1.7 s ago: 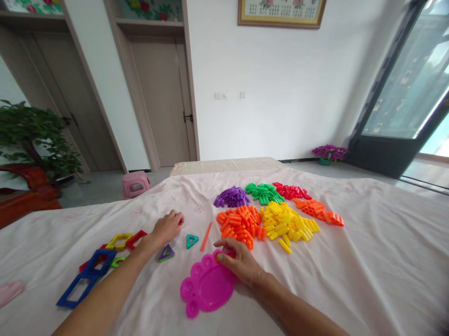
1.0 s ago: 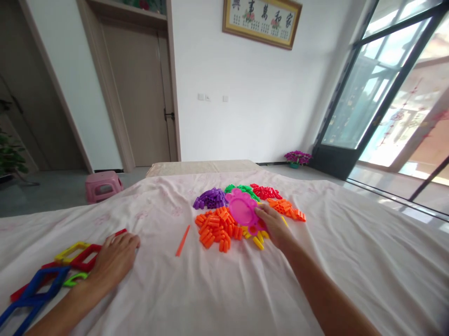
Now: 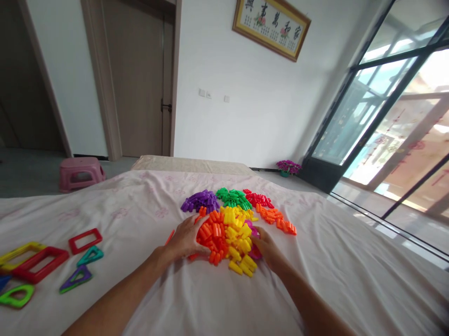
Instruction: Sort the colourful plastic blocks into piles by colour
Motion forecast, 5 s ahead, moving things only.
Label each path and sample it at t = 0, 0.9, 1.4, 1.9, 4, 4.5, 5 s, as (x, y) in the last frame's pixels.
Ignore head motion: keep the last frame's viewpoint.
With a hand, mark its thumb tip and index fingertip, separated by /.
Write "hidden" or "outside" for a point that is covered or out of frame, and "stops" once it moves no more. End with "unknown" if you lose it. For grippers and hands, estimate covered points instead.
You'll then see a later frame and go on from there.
pink paw-shaped plastic palette: (253, 239) (166, 228) (207, 210) hidden hidden (172, 206) (265, 230)
large pile of orange blocks: (212, 236) (128, 268) (83, 271) (98, 280) (121, 251) (54, 298) (57, 286)
pile of yellow blocks: (238, 238) (138, 260) (157, 290) (136, 273) (184, 265) (184, 265) (195, 256)
pile of purple blocks: (201, 201) (201, 201) (201, 201) (201, 201) (177, 222) (128, 246) (128, 246)
left hand: (209, 254)/(208, 217) (132, 232)/(130, 217) (147, 265)/(159, 240) (190, 303)/(201, 283) (169, 226)/(178, 213) (89, 242)/(119, 221) (183, 299)/(190, 261)
right hand: (248, 235)/(248, 231) (165, 234)/(165, 230) (205, 213)/(206, 206) unknown

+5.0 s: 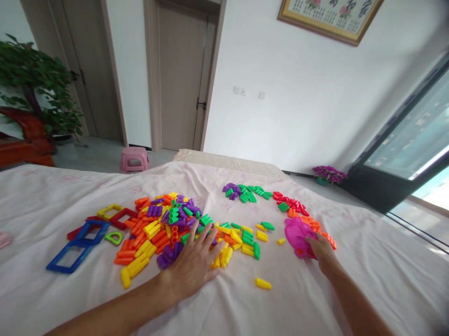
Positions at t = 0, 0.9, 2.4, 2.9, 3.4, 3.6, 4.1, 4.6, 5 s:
pink paw-shaped plastic palette: (299, 236) (186, 210) (247, 182) (219, 182) (210, 193) (244, 189) (219, 203) (329, 221) (280, 211)
pile of green blocks: (253, 193) (253, 193) (234, 204) (233, 206) (221, 212) (233, 210) (207, 219) (212, 222) (211, 210)
small pile of orange blocks: (314, 227) (314, 227) (314, 227) (314, 227) (314, 227) (314, 227) (314, 227) (312, 228) (273, 220)
heap of mixed-colour blocks: hidden (156, 240) (162, 228) (145, 238) (140, 243) (143, 244) (154, 228) stops
left hand: (221, 274)/(227, 246) (154, 233)/(157, 223) (168, 194)/(170, 193) (126, 187)/(121, 191) (144, 196)/(143, 199) (142, 201)/(144, 199) (238, 317)/(249, 290) (263, 280)/(268, 281) (215, 233)/(224, 233)
right hand: (305, 236)/(304, 236) (197, 218)/(194, 209) (253, 184)/(250, 180) (226, 183)/(221, 180) (222, 197)/(215, 189) (252, 194)/(247, 188) (228, 207)/(224, 198) (342, 229)/(336, 220) (288, 219)/(284, 211)

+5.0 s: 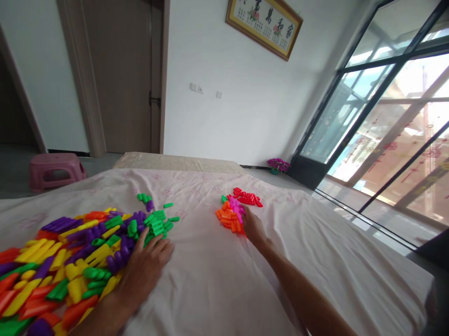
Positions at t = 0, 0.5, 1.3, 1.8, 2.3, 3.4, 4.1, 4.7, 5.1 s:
pink paw-shaped plastic palette: (236, 208) (264, 193) (253, 188) (204, 190) (176, 210) (151, 220) (153, 213) (154, 207) (125, 219)
pile of green blocks: (157, 224) (156, 225) (156, 225) (156, 225) (142, 224) (119, 213) hidden hidden hidden
pile of red blocks: (247, 198) (247, 197) (211, 215) (207, 212) (175, 236) (117, 241) outside outside outside
small pile of orange blocks: (229, 218) (203, 232) (203, 232) (203, 232) (180, 247) (151, 257) (93, 271) (93, 271) (102, 272)
heap of mixed-colour blocks: (74, 266) (74, 266) (74, 266) (74, 266) (34, 294) (44, 291) (63, 286) (66, 289) (71, 286)
left hand: (161, 253)/(175, 248) (178, 256)/(184, 254) (176, 262)/(183, 260) (174, 261)/(184, 256) (145, 255)/(156, 251) (155, 259)/(156, 238) outside outside outside
right hand: (242, 214)/(239, 207) (269, 197)/(268, 192) (256, 192)/(256, 186) (213, 193)/(208, 189) (187, 211)/(181, 204) (163, 226)/(159, 221) unknown

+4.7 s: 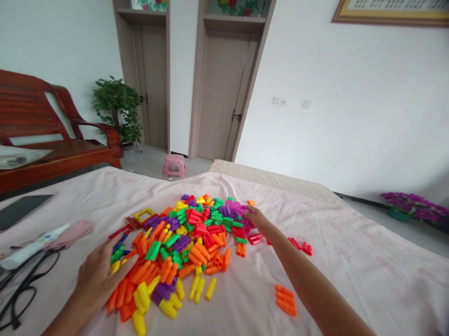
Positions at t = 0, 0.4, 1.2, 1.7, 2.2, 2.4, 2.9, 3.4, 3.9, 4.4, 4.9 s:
pink paw-shaped plastic palette: (242, 217) (226, 220) (236, 210) (248, 223) (258, 234) (248, 228) (234, 207) (304, 296) (252, 278) (235, 213) (258, 200)
heap of mixed-colour blocks: (179, 252) (182, 254) (200, 262) (204, 259) (207, 257) (208, 257) (198, 266) (199, 259) (210, 254) (197, 249) (199, 240)
blue square magnetic tiles: (118, 252) (147, 228) (181, 221) (195, 218) (197, 225) (197, 227) (174, 214) stops
left hand: (129, 253)/(123, 235) (166, 246)/(157, 226) (222, 227)/(218, 207) unknown
right hand: (244, 213)/(242, 209) (228, 223)/(226, 219) (246, 215)/(240, 205) unknown

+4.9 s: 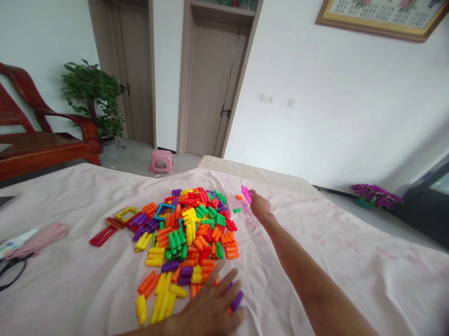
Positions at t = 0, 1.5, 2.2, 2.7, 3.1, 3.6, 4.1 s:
pink paw-shaped plastic palette: (246, 194) (248, 210) (214, 218) (118, 220) (103, 235) (82, 241) (82, 241)
orange plastic block: hidden hidden hidden hidden (226, 225) (254, 226) (267, 222)
left hand: (237, 321)/(244, 306) (223, 280)/(231, 266) (213, 207)/(210, 198) (132, 204)/(130, 199) (101, 207)/(96, 199) (143, 207)/(147, 202) (146, 207)/(153, 206)
right hand: (255, 199)/(249, 192) (254, 213)/(249, 207) (233, 222)/(226, 214) (232, 231)/(229, 222) (229, 233)/(229, 218) (258, 230)/(256, 220) (270, 227)/(267, 220)

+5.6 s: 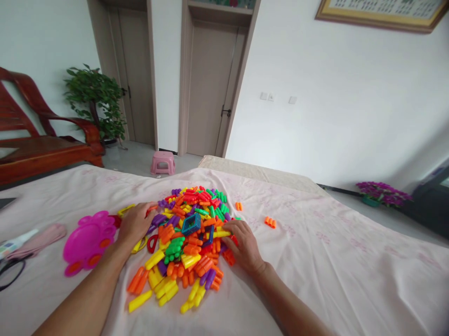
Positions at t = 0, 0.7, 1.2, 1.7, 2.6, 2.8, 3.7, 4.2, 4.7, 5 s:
heap of mixed-colour blocks: (184, 243) (172, 242) (178, 241) (178, 242) (179, 249) (181, 251) (186, 247) stops
blue square magnetic tiles: (191, 224) (191, 224) (191, 224) (191, 224) (191, 224) (191, 224) (177, 224) (170, 224) (173, 236) (168, 222)
left hand: (155, 209)/(157, 205) (133, 203)/(138, 202) (173, 183)/(176, 184) (195, 192)/(200, 190) (151, 279)/(153, 229) (183, 259)/(183, 216) unknown
right hand: (224, 237)/(222, 227) (171, 226)/(171, 217) (222, 185)/(221, 184) unknown

